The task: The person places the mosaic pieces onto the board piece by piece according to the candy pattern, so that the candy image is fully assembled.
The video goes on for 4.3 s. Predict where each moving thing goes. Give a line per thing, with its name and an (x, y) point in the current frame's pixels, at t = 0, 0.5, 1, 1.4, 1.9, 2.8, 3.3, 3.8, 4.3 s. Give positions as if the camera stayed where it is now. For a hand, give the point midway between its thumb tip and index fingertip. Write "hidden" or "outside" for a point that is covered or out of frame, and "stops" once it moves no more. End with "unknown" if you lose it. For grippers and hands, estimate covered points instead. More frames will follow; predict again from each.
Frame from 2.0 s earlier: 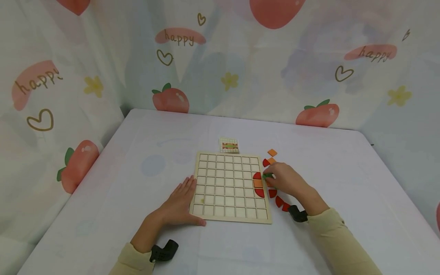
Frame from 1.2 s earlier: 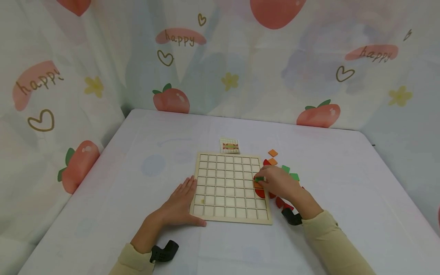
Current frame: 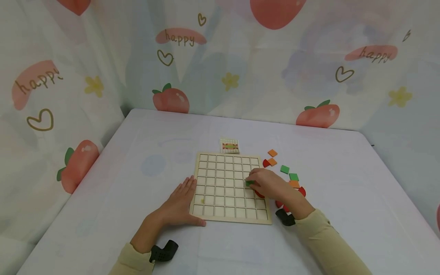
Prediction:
right hand: (255, 185) (254, 186) (254, 186) (255, 185) (262, 179) (272, 168) stops

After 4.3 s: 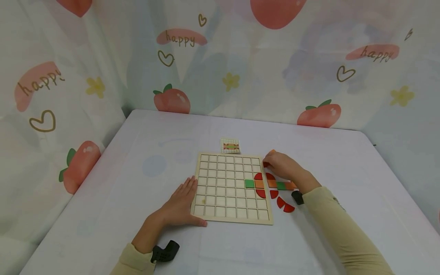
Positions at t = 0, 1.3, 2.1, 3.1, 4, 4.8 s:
red quarter-circle mosaic tile: (266, 164) (261, 167) (255, 172) (251, 175) (249, 173) (247, 175)
right hand: (271, 166) (268, 169) (263, 176) (259, 179) (255, 178) (254, 176)

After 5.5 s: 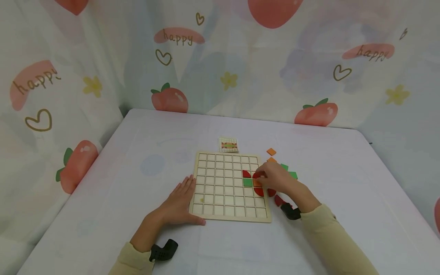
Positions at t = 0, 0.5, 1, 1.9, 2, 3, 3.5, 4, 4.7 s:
red quarter-circle mosaic tile: (272, 192) (272, 192) (272, 192) (272, 192) (271, 192) (272, 192) (273, 191) (272, 188) (261, 187)
right hand: (263, 177) (271, 182) (277, 190) (276, 195) (276, 195) (276, 195) (277, 194) (276, 191) (266, 190)

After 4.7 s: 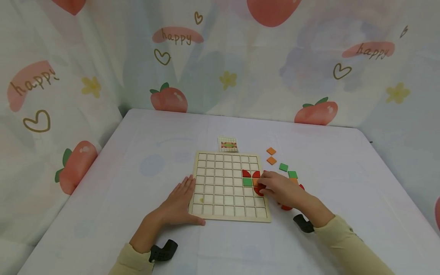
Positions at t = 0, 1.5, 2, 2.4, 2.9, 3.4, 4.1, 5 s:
red quarter-circle mosaic tile: (261, 187) (249, 192) stops
right hand: (266, 189) (255, 194) (255, 194) (254, 193) (254, 194) (254, 194) (254, 193) (259, 189)

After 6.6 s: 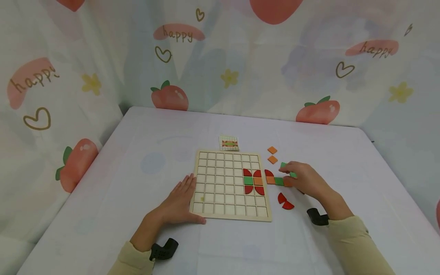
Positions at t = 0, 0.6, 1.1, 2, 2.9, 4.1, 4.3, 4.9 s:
right hand: (288, 176) (293, 176) (296, 175) (298, 177) (301, 180) (302, 179) (302, 179) (296, 174)

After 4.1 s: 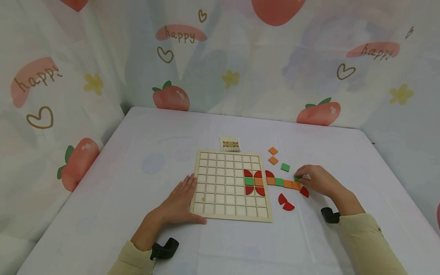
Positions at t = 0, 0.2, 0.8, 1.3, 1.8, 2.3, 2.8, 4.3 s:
green square mosaic tile: (298, 178) (298, 178) (292, 173) (283, 171) (275, 172) (265, 173) (253, 175) (239, 182)
right hand: (303, 180) (303, 180) (297, 175) (288, 174) (280, 175) (271, 175) (259, 177) (245, 183)

